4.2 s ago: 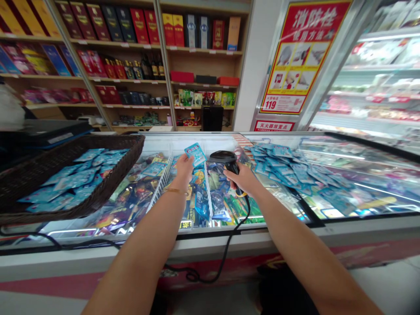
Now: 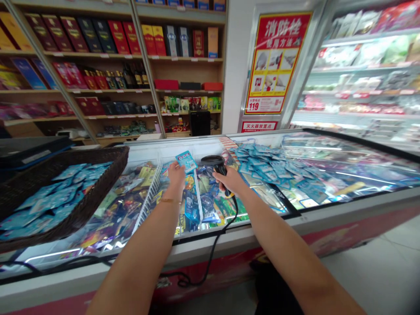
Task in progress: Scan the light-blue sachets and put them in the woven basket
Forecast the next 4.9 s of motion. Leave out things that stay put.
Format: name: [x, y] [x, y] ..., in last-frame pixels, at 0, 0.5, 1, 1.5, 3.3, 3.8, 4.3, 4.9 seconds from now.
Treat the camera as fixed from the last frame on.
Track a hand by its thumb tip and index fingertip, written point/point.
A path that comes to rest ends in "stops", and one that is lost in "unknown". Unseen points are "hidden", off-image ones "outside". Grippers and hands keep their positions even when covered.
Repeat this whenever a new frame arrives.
black handheld barcode scanner: [219, 166] [279, 150] [295, 150] [244, 152] [217, 167] stops
light-blue sachet: [186, 161] [227, 148] [258, 146] hidden hidden hidden hidden hidden
bunch of light-blue sachets: hidden hidden hidden hidden [97, 170] [96, 167] [100, 165] [97, 160]
left hand: [187, 165]/[184, 163] [226, 149]/[221, 147] [252, 144]/[248, 141] [197, 156]/[194, 152] [110, 181]/[111, 167] [111, 175]/[105, 162] [100, 174]/[102, 164] [91, 167]/[96, 161]
right hand: [212, 175]/[217, 174] [268, 153]/[273, 155] [284, 153]/[289, 154] [235, 155]/[239, 157] [210, 174]/[216, 176] stops

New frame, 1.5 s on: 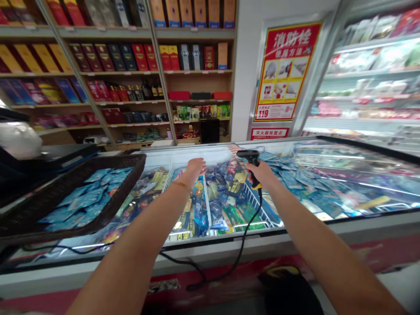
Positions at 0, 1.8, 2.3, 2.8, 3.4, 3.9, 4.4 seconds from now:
black handheld barcode scanner: [253, 161] [226, 175] stops
bunch of light-blue sachets: hidden [119, 174] [119, 171] [122, 169] [120, 166] [115, 137] [150, 176]
left hand: [207, 163]/[204, 160] [129, 184]/[130, 171] [130, 178]/[125, 167] [121, 178]/[122, 168] [115, 171]/[119, 166] [105, 148]/[111, 135] [169, 172]/[173, 168]
right hand: [244, 164]/[248, 166] [219, 182]/[225, 184] stops

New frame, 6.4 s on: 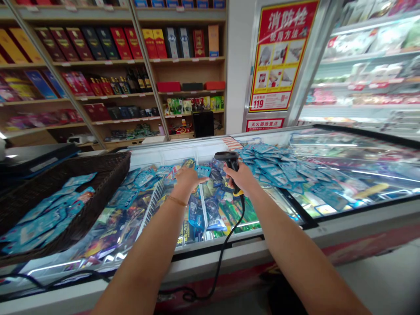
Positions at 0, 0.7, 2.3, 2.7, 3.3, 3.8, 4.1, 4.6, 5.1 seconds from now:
black handheld barcode scanner: [232, 163] [219, 171] [298, 147] [235, 155] [230, 169] [229, 168] [227, 168] [224, 171] [224, 171]
light-blue sachet: [202, 171] [190, 161] [251, 147] hidden hidden hidden hidden hidden hidden
light-blue sachet: hidden hidden hidden hidden [167, 168] [192, 158] stops
left hand: [206, 177]/[192, 172] [187, 166]/[188, 162] [250, 148]/[248, 145] [171, 165]/[167, 161] [171, 173]/[162, 170] [190, 162]/[188, 161] [191, 166]/[188, 164] stops
right hand: [224, 168]/[227, 168] [213, 181]/[218, 180] [285, 152]/[290, 153] [227, 161]/[232, 161] [223, 175]/[229, 175] [222, 175]/[228, 175] [220, 177]/[225, 176] [220, 180]/[223, 180] [220, 181]/[223, 180]

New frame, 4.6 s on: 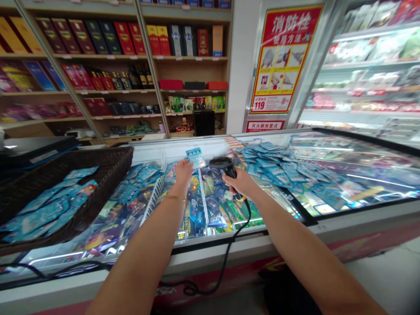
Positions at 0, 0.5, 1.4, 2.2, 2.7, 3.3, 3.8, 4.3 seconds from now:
black handheld barcode scanner: [228, 168] [227, 168] [227, 167] [330, 150] [309, 146] [232, 160] [235, 166] [235, 165]
light-blue sachet: [195, 157] [195, 158] [193, 157] [268, 141] hidden hidden hidden hidden
left hand: [193, 163]/[190, 161] [193, 163]/[190, 161] [191, 163]/[188, 162] [267, 142]/[263, 139] [246, 145]/[244, 142] [153, 167]/[145, 167] [159, 175]/[150, 171] [157, 175]/[154, 171]
right hand: [223, 177]/[227, 177] [223, 178]/[226, 177] [223, 177]/[226, 176] [314, 153]/[319, 155] [295, 150]/[299, 152] [222, 165]/[229, 166] [225, 171]/[233, 172] [226, 172]/[232, 173]

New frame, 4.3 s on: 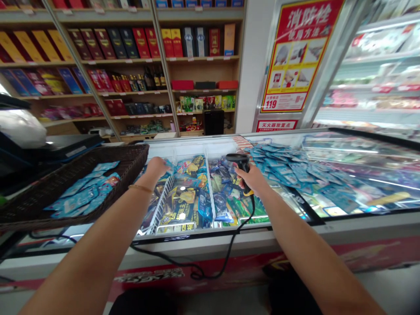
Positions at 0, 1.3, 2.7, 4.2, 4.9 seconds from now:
black handheld barcode scanner: [242, 164] [233, 166] [304, 154] [246, 162] [247, 163]
light-blue sachet: [167, 164] [195, 154] hidden hidden hidden
light-blue sachet: hidden hidden hidden [167, 168] [206, 153]
left hand: [169, 170]/[167, 167] [194, 158]/[191, 160] unknown
right hand: [233, 170]/[239, 171] [228, 177]/[233, 177] [291, 159]/[295, 161] [236, 165]/[242, 167] [239, 170]/[244, 172]

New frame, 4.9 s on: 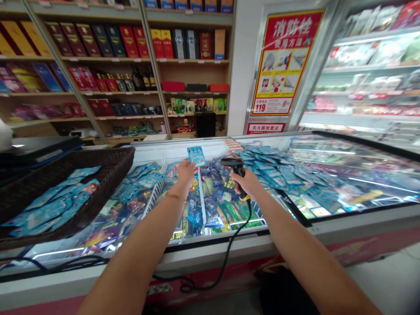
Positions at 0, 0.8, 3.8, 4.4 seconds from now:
black handheld barcode scanner: [237, 167] [230, 170] [233, 171] [228, 176]
light-blue sachet: [196, 157] [191, 157] [186, 162] [195, 164]
left hand: [197, 163]/[196, 162] [194, 163]/[190, 164] [187, 162]/[181, 167] [196, 167]/[195, 169]
right hand: [229, 174]/[234, 176] [224, 180]/[227, 178] [224, 176]/[230, 178] [221, 183]/[226, 183]

